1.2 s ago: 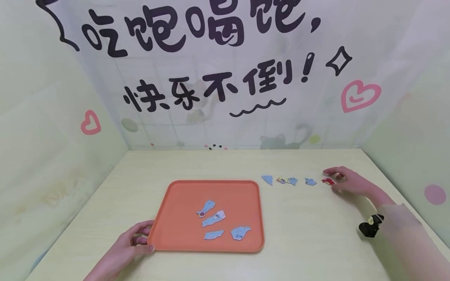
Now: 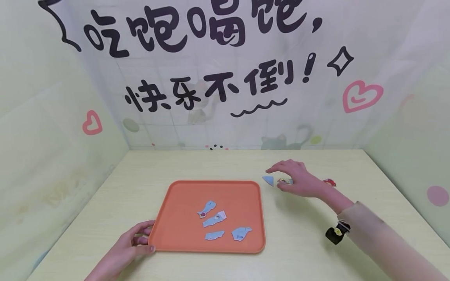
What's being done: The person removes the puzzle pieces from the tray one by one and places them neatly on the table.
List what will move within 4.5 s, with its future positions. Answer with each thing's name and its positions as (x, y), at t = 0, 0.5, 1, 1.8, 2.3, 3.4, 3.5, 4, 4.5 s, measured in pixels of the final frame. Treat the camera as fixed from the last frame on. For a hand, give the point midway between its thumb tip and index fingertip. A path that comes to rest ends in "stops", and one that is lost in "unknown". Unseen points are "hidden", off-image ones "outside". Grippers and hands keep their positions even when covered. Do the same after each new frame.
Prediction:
wide light blue puzzle piece: (240, 233) (240, 233) (240, 233) (240, 233) (240, 233) (242, 231) (244, 228) (251, 216) (261, 204)
right hand: (264, 178) (246, 189) (237, 204) (230, 221) (229, 231) (232, 232) (233, 229) (241, 217) (251, 204)

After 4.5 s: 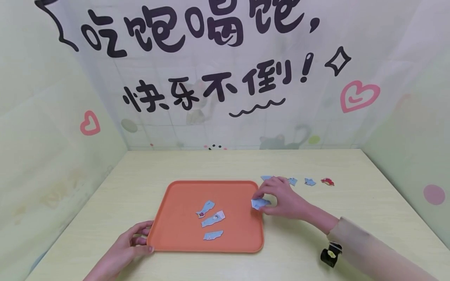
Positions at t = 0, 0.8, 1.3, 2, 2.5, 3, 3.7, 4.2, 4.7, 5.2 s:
wide light blue puzzle piece: (259, 204) (270, 199) (269, 202) stops
right hand: (249, 204) (259, 198) (258, 202) (257, 203) (258, 196) (243, 189) (216, 204) (209, 218) (209, 218) (211, 216)

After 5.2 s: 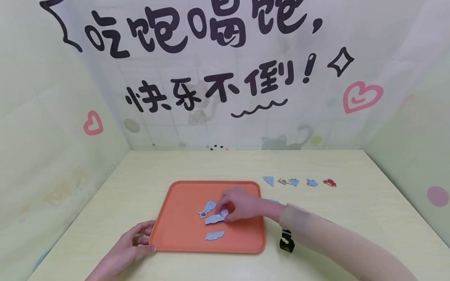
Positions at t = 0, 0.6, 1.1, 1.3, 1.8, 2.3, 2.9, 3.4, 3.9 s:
long blue puzzle piece with pink end: (217, 218) (235, 201) (251, 198) (259, 195) (278, 195) (289, 197) (294, 203) stops
right hand: (213, 216) (232, 202) (249, 198) (255, 196) (275, 196) (285, 197) (290, 203) stops

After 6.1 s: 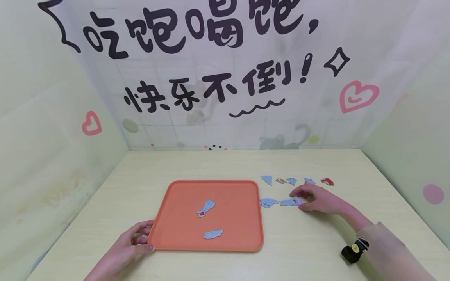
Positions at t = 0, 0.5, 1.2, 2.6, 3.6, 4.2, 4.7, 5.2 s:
blue puzzle piece with red spot: (205, 208) (205, 208) (205, 208) (205, 208) (206, 208) (208, 205) (216, 197) (233, 190)
right hand: (286, 201) (284, 196) (247, 179) (198, 202) (201, 207) (203, 205) (212, 198) (228, 190)

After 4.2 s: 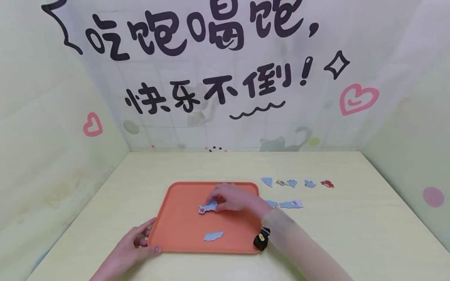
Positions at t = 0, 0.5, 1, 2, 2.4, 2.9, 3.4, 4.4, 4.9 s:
blue puzzle piece with red spot: (208, 207) (216, 198) (233, 192) (281, 194) (297, 195) (311, 199) (316, 204) stops
right hand: (203, 207) (212, 200) (229, 192) (275, 194) (292, 196) (308, 200) (311, 203) stops

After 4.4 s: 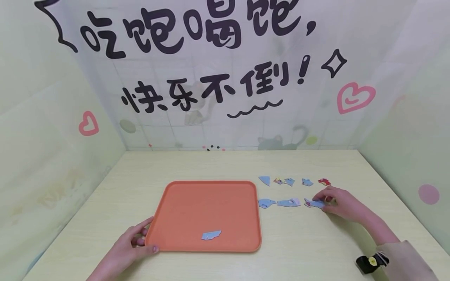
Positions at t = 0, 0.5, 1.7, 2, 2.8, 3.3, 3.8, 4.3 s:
right hand: (309, 204) (309, 205) (308, 204) (309, 204) (300, 197) (258, 184) (220, 196) (205, 216)

